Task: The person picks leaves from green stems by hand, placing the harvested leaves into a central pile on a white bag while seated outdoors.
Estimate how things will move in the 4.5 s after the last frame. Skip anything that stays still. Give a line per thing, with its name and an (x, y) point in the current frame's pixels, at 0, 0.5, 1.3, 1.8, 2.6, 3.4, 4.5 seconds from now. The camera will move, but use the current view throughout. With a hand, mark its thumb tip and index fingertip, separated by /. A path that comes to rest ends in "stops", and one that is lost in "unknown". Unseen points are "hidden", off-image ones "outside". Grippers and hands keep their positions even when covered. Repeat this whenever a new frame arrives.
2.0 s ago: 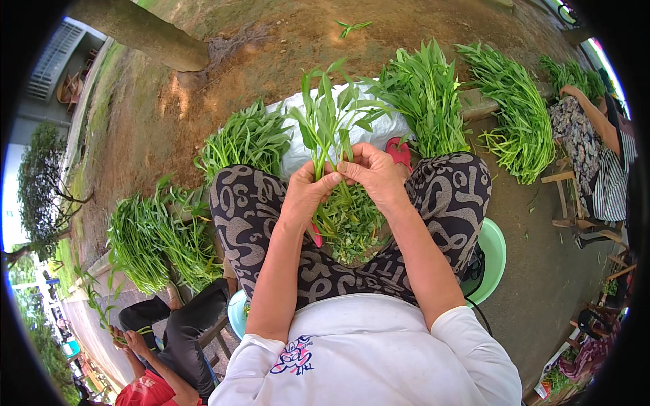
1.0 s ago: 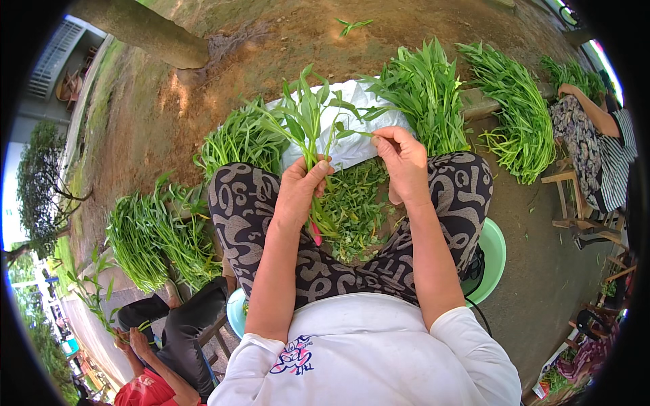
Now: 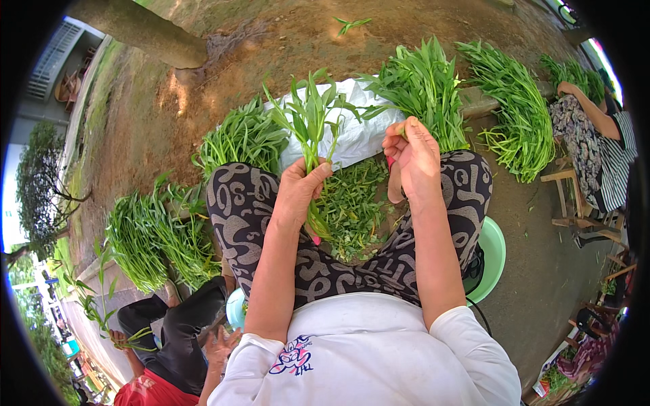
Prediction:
bunch of leafy green stems: (311, 149) (326, 154) (306, 149) (311, 150) (327, 156) (311, 152) (301, 149)
left hand: (328, 165)/(328, 165) (341, 176)/(340, 174) (325, 162)/(324, 161) (331, 165)/(328, 165) (342, 176)/(339, 174) (330, 165)/(327, 162) (320, 156)/(321, 158)
right hand: (406, 124)/(396, 127) (358, 144)/(363, 130) (377, 144)/(378, 137) (384, 133)/(379, 133) (366, 147)/(367, 135) (367, 147)/(368, 144) (372, 134)/(371, 138)

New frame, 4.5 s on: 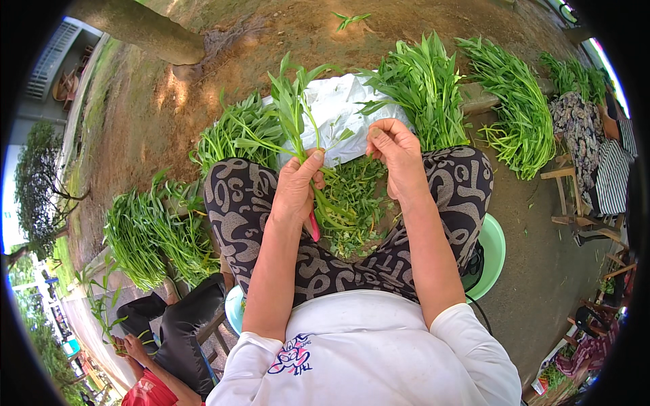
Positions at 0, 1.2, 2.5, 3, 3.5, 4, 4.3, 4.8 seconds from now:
bunch of leafy green stems: (299, 145) (306, 149) (306, 150) (307, 150) (310, 151) (311, 153) stops
left hand: (319, 152)/(319, 154) (326, 155)/(325, 158) (327, 156)/(328, 159) (327, 157)/(329, 157) (326, 159)/(330, 154) (327, 160)/(331, 156) stops
right hand: (371, 130)/(370, 133) (356, 141)/(354, 144) (355, 146)/(356, 143) (351, 155)/(349, 149) (349, 153)/(349, 148) (343, 156)/(342, 147) (341, 159)/(344, 153) (342, 162)/(347, 156)

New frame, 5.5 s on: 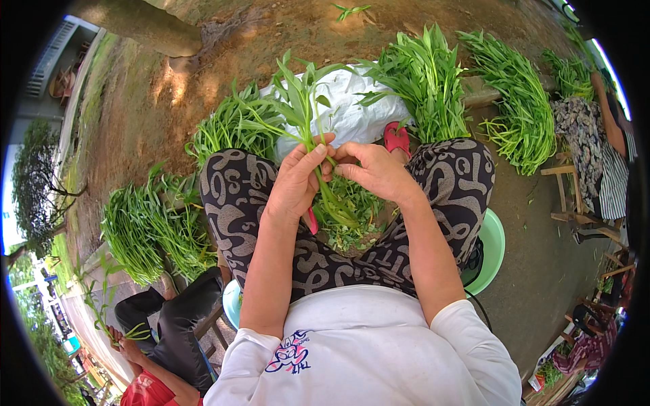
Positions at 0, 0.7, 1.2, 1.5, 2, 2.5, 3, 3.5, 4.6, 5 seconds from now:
bunch of leafy green stems: (309, 142) (305, 143) (302, 142) (292, 139) (286, 135) (290, 134) (283, 143) (299, 151) stops
left hand: (320, 147)/(330, 138) (320, 147)/(322, 140) (314, 146)/(318, 141) (309, 142)/(314, 137) (295, 139)/(304, 133) (292, 140)/(303, 131) (296, 138)/(305, 137) (326, 155)/(326, 147) (330, 161)/(326, 153) (331, 162)/(326, 153)
right hand: (340, 168)/(338, 161) (347, 156)/(353, 149) (338, 166)/(342, 154) (354, 151)/(354, 143) (356, 150)/(355, 142) (339, 170)/(335, 152) (349, 155)/(350, 150) (349, 151)/(346, 143) (374, 123)/(372, 116) (354, 147)/(350, 139)

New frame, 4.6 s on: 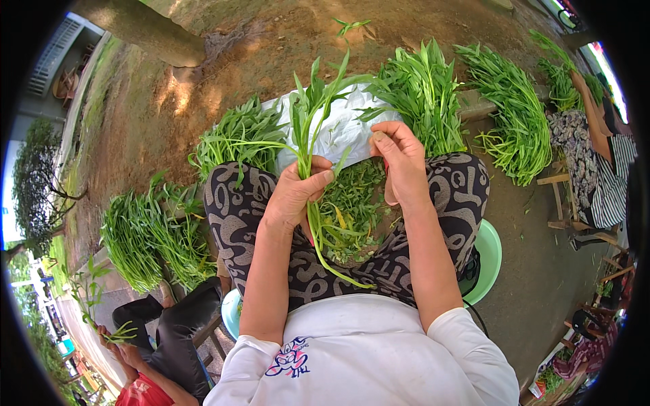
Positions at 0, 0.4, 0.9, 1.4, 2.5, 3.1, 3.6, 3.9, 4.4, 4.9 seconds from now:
bunch of leafy green stems: (304, 160) (303, 164) (303, 164) (300, 165) (297, 162) (293, 159) stops
left hand: (331, 175)/(327, 167) (331, 175)/(326, 167) (331, 174)/(326, 167) (329, 171)/(325, 166) (316, 160)/(321, 161) (308, 157)/(317, 161) (305, 156)/(312, 160) stops
right hand: (373, 138)/(371, 132) (353, 161)/(349, 153) (355, 156)/(356, 147) (343, 171)/(341, 164) (339, 175)/(339, 169) (326, 189)/(330, 175) (325, 191)/(329, 178) (332, 185)/(332, 176) (332, 177)/(332, 174) (326, 190)/(330, 183)

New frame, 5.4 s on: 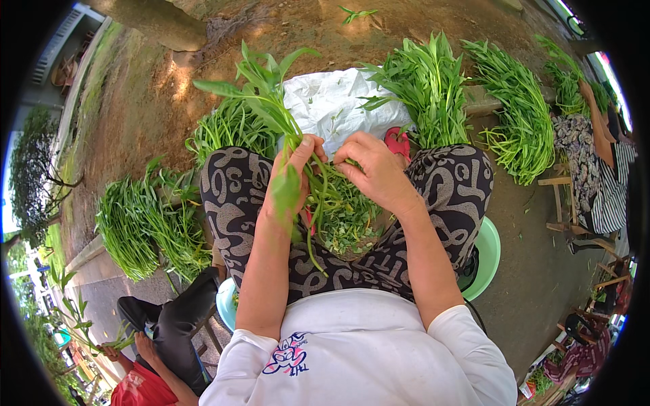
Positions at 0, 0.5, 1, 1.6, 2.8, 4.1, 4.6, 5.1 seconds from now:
bunch of leafy green stems: (295, 141) (293, 143) (291, 144) (291, 145) (282, 142) (274, 153) (272, 153) (279, 151)
left hand: (308, 138)/(318, 146) (309, 139)/(316, 141) (305, 137)/(312, 140) (306, 139)/(313, 140) (293, 134)/(301, 134) (264, 132)/(274, 132) (262, 133)/(271, 135) (271, 132)/(284, 132)
right hand: (343, 168)/(344, 160) (347, 153)/(353, 152) (348, 164)/(345, 160) (345, 160)/(337, 150) (345, 154)/(348, 151) (348, 151)/(350, 147) (364, 132)/(360, 131) (356, 139)/(358, 132)

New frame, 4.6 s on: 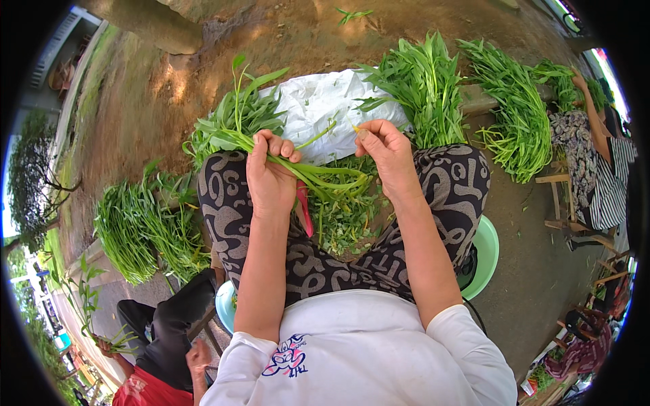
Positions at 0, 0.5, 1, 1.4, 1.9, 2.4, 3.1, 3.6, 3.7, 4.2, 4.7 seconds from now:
bunch of leafy green stems: (269, 154) (276, 153) (279, 149) (279, 156) (281, 159) (277, 157) (260, 153) (270, 110) (274, 114) (287, 119) (295, 129)
left hand: (258, 135)/(268, 137) (268, 134)/(280, 134) (269, 132)/(282, 130) (272, 132)/(279, 129) (281, 140)/(292, 129) (273, 138)/(279, 128) (249, 131)/(251, 123) (264, 87)/(269, 84) (268, 90)/(274, 87) (286, 96)/(297, 93) (291, 100)/(312, 98)
right hand: (361, 133)/(356, 132) (353, 140)/(354, 133) (330, 170)/(333, 153) (323, 194)/(326, 183) (319, 181)/(316, 180) (332, 171)/(329, 164) (360, 142)/(365, 135) (353, 138)/(360, 128) (345, 145)/(352, 131) (339, 158)/(333, 152) (334, 167)/(327, 161)

